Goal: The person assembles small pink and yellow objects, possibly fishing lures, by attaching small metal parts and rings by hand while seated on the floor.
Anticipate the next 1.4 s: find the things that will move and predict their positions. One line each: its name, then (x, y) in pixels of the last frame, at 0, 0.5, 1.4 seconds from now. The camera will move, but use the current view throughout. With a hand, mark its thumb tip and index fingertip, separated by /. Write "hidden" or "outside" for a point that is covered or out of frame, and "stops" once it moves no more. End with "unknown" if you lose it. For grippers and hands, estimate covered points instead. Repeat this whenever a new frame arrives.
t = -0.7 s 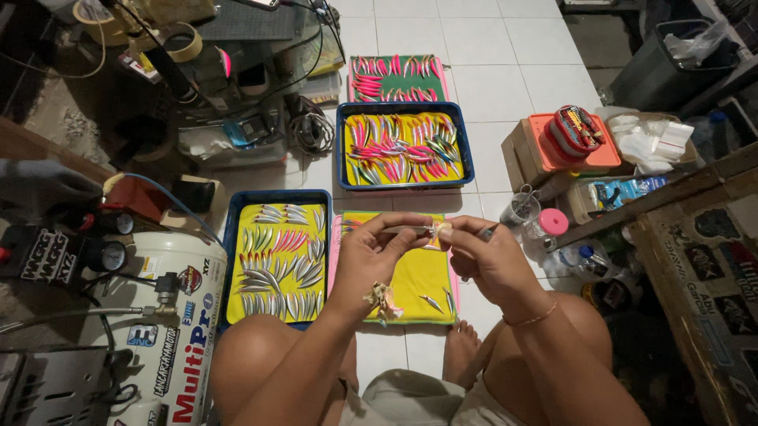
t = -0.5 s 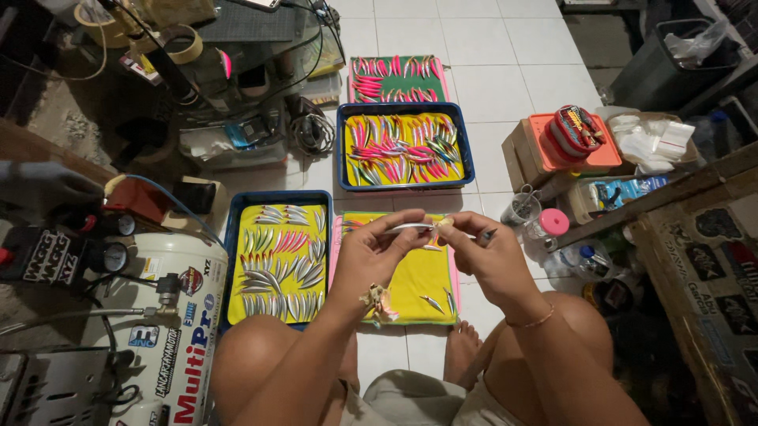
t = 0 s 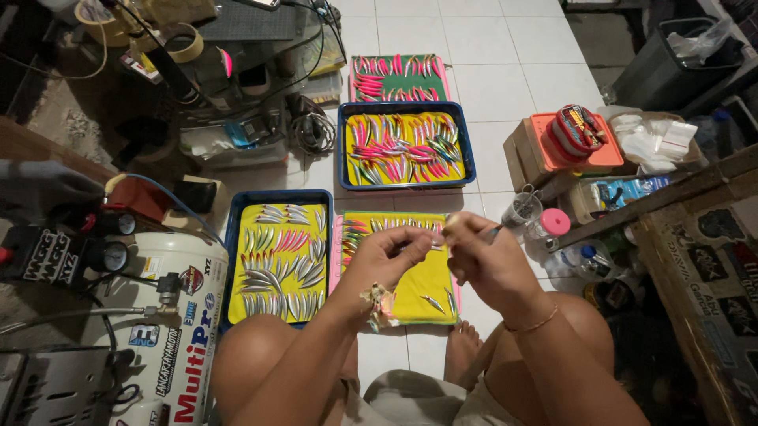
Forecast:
small silver fishing lure: (423, 240) (411, 229) (410, 238)
thin gray hand tool: (491, 234) (441, 314) (456, 269)
clump of masking tape scraps: (379, 304) (381, 293) (366, 290)
left hand: (432, 235)/(438, 231) (410, 223)/(422, 219) (400, 217)/(414, 215)
right hand: (450, 226)/(443, 233) (403, 279)/(398, 276) (420, 250)/(427, 231)

